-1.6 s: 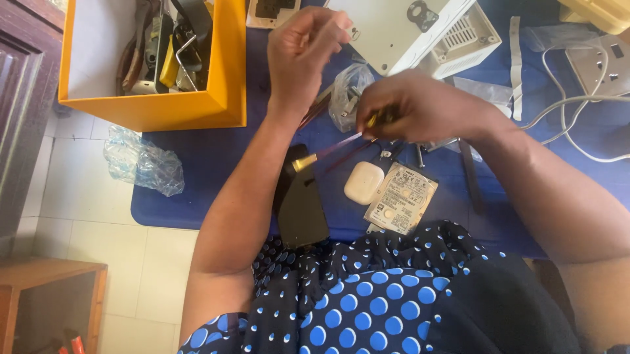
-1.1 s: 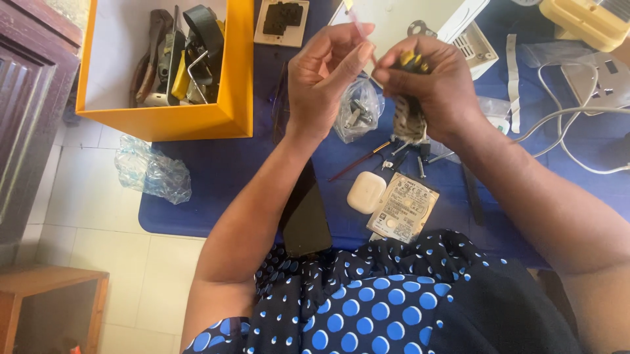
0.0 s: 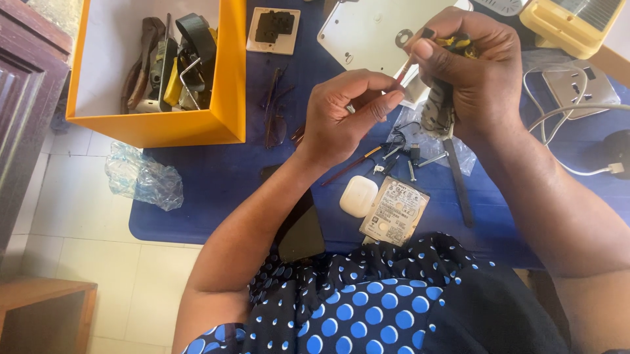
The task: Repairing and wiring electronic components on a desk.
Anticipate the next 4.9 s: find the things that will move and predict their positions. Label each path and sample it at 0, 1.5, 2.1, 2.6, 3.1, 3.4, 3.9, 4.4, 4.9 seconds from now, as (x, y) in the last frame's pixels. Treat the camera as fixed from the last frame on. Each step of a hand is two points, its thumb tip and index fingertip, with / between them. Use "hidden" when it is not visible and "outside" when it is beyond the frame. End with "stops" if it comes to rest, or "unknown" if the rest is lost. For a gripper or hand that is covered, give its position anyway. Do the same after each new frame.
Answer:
flat paintbrush with red handle: (400, 76) (397, 83) (378, 75) (389, 76) (378, 68) (377, 66) (377, 63) (370, 70) (344, 72)
yellow, black and white patterned cloth: (441, 93) (421, 64) (395, 97) (407, 82) (396, 98) (396, 100) (393, 98) (391, 111) (372, 129)
left hand: (397, 101)/(400, 93) (396, 103)/(397, 60) (379, 91)/(373, 44) (387, 93)/(382, 50) (365, 104)/(372, 41) (373, 89)/(379, 42) (370, 77)/(372, 41) (364, 76)/(371, 56) (331, 57)/(343, 56)
right hand: (420, 54)/(425, 52) (420, 35)/(440, 29) (390, 75)/(402, 69) (407, 52)/(419, 46) (389, 76)/(398, 65) (389, 76)/(398, 65) (387, 72)/(393, 61) (376, 88)/(375, 81) (357, 110)/(350, 109)

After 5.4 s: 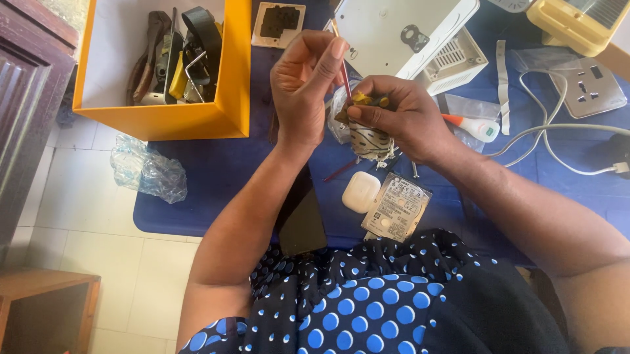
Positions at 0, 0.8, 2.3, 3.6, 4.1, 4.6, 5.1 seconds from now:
flat paintbrush with red handle: (343, 67) (340, 65) (373, 82) (319, 65) (357, 69) (343, 75) (347, 74)
thin red paintbrush: (346, 166) (346, 166) (346, 166) (347, 144) (379, 92) (369, 86) (371, 85)
yellow, black and white patterned cloth: (370, 131) (377, 138) (388, 152) hidden (402, 158) (399, 167) (396, 171)
left hand: (336, 48)/(341, 51) (330, 43)/(337, 48) (375, 80)/(375, 82) (305, 46)/(308, 48) (369, 81)/(373, 84) (367, 76)/(370, 77) (367, 78)/(373, 82)
right hand: (354, 111)/(352, 110) (361, 120)/(357, 115) (377, 132)/(373, 129) (366, 146)/(366, 140) (386, 118)/(379, 118) (375, 131)/(367, 137) (378, 133)/(369, 143)

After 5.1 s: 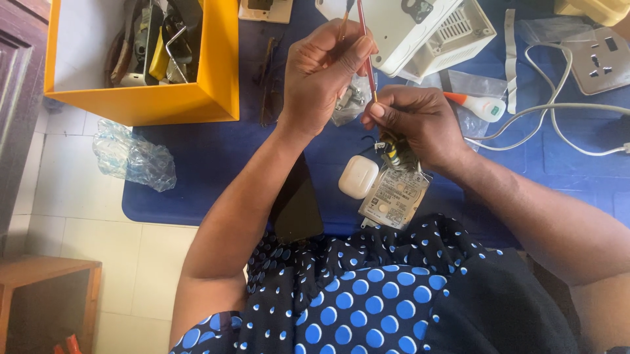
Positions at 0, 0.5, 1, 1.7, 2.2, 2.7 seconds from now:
flat paintbrush with red handle: (340, 41) (345, 52) (352, 55) (316, 49) (287, 44) (285, 34)
thin red paintbrush: (367, 54) (374, 64) (377, 75) (354, 43) (319, 16) (317, 25)
yellow, black and white patterned cloth: (397, 150) (403, 154) (393, 121) (397, 103) (362, 59) (356, 101)
left hand: (363, 46)/(370, 50) (373, 57)/(379, 56) (383, 64)/(381, 69) (348, 40)/(346, 47) (319, 28)/(321, 19) (306, 20)/(314, 16)
right hand: (376, 110)/(367, 120) (372, 120)/(358, 116) (404, 101)/(402, 76) (362, 55)/(379, 33) (328, 51)/(347, 42) (340, 62)/(339, 72)

